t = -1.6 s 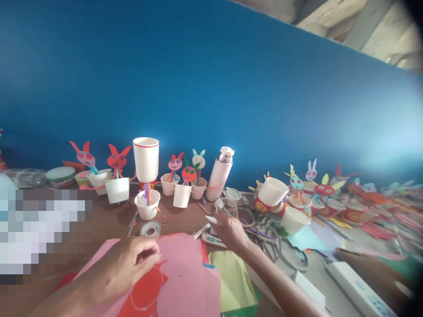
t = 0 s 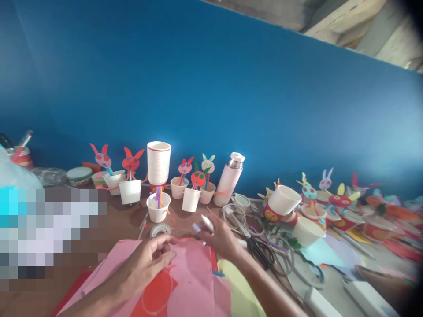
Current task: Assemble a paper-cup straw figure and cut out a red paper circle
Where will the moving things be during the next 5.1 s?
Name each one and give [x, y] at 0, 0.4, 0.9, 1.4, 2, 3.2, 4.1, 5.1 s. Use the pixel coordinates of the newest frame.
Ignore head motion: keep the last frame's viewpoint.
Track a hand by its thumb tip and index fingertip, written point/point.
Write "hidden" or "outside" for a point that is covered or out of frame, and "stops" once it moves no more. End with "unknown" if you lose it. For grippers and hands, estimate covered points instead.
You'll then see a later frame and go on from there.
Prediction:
white marker pen: [208, 224] [195, 246] [192, 245] [187, 248] [186, 247] [184, 253] [209, 231] [207, 236]
purple marker cap: [197, 228] [176, 250] [169, 236] [169, 236] [173, 241] [174, 249] [200, 225] [194, 225]
left hand: [178, 250]/[178, 248] [180, 248]/[178, 251] [173, 232]/[170, 235] [171, 232]/[169, 234] [175, 237]/[172, 242] [178, 247]/[170, 254] [157, 248]/[159, 249] [151, 284]/[160, 276]
right hand: [204, 229]/[204, 227] [189, 259]/[188, 252] [191, 250]/[190, 255] [188, 255]/[192, 267] [191, 251]/[190, 261] [188, 259]/[192, 276] [212, 230]/[213, 234] [219, 223]/[214, 224]

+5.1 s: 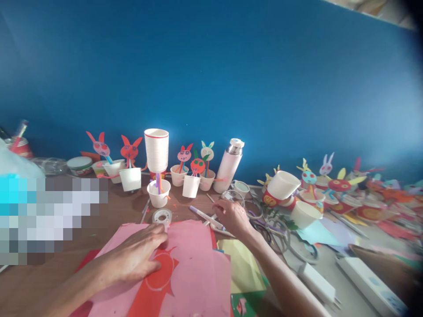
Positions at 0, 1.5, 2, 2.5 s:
red paper with drawn circle: [161, 271] [159, 206] [162, 209] [163, 205]
black-handled scissors: [258, 232] [258, 232] [247, 221] [210, 216]
left hand: [154, 260]/[162, 254] [160, 210]/[161, 205] [162, 212]/[164, 213] [166, 209]/[164, 205]
right hand: [218, 207]/[214, 208] [250, 209]/[250, 211] [258, 230]/[252, 221] [221, 230]/[211, 222]

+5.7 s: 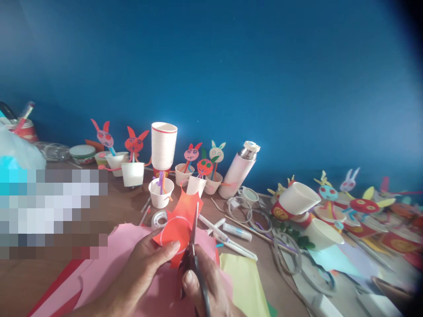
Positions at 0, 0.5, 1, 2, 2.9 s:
red paper with drawn circle: [176, 235] [174, 235] [170, 240] [169, 243] [169, 245]
left hand: [184, 237]/[187, 227] [184, 239]/[185, 246] [182, 236]/[183, 235] [182, 237]/[182, 238] [183, 241]/[186, 238]
right hand: [184, 288]/[178, 259] [182, 287]/[180, 259] [178, 300]/[176, 275] [182, 301]/[181, 280] [184, 304]/[179, 281]

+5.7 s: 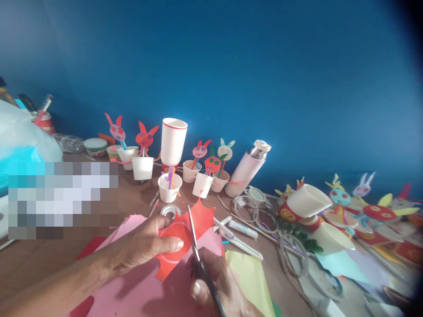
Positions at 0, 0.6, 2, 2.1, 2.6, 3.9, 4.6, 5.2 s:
red paper with drawn circle: hidden [174, 245] [168, 250] [168, 251] [166, 252] [195, 222] [183, 227] [183, 229]
black-handled scissors: [198, 256] [195, 257] [190, 260] [190, 261] [191, 262] [210, 240] [203, 249] [203, 249]
right hand: [193, 304]/[189, 277] [198, 304]/[182, 274] [186, 309]/[182, 286] [185, 306]/[180, 284] [186, 305]/[183, 289] [211, 265]/[196, 258] [205, 285]/[191, 268] [203, 278]/[191, 269]

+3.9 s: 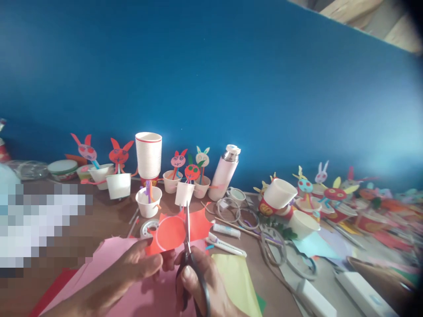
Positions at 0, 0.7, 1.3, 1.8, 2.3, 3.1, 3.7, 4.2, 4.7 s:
red paper with drawn circle: [171, 233] [160, 241] [159, 242] [159, 242] [158, 242] [158, 244] stops
black-handled scissors: [187, 248] [179, 259] [180, 259] [179, 260] [178, 261] stops
left hand: [164, 248]/[172, 253] [166, 245]/[154, 264] [167, 247]/[157, 265] [167, 248]/[156, 269] [163, 250]/[155, 270] [161, 254]/[153, 271] [159, 255]/[153, 270] [160, 256]/[153, 269] [159, 255]/[153, 261]
right hand: [185, 273]/[175, 270] [177, 294]/[170, 282] [178, 288]/[170, 283] [175, 288]/[172, 290] [175, 288]/[170, 289] [175, 288]/[165, 288] [176, 289]/[161, 290] [177, 291]/[159, 284] [174, 289]/[166, 301]

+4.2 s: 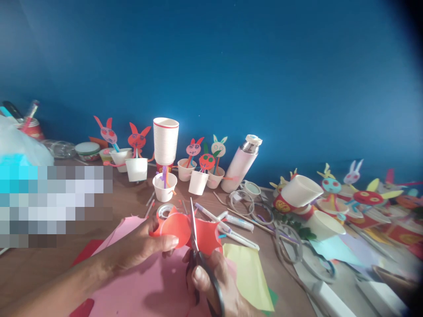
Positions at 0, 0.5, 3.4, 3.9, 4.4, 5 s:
right hand: [198, 273]/[177, 263] [194, 271]/[184, 280] [192, 284]/[183, 269] [190, 281]/[181, 272] [193, 275]/[183, 275] [196, 278]/[181, 275]

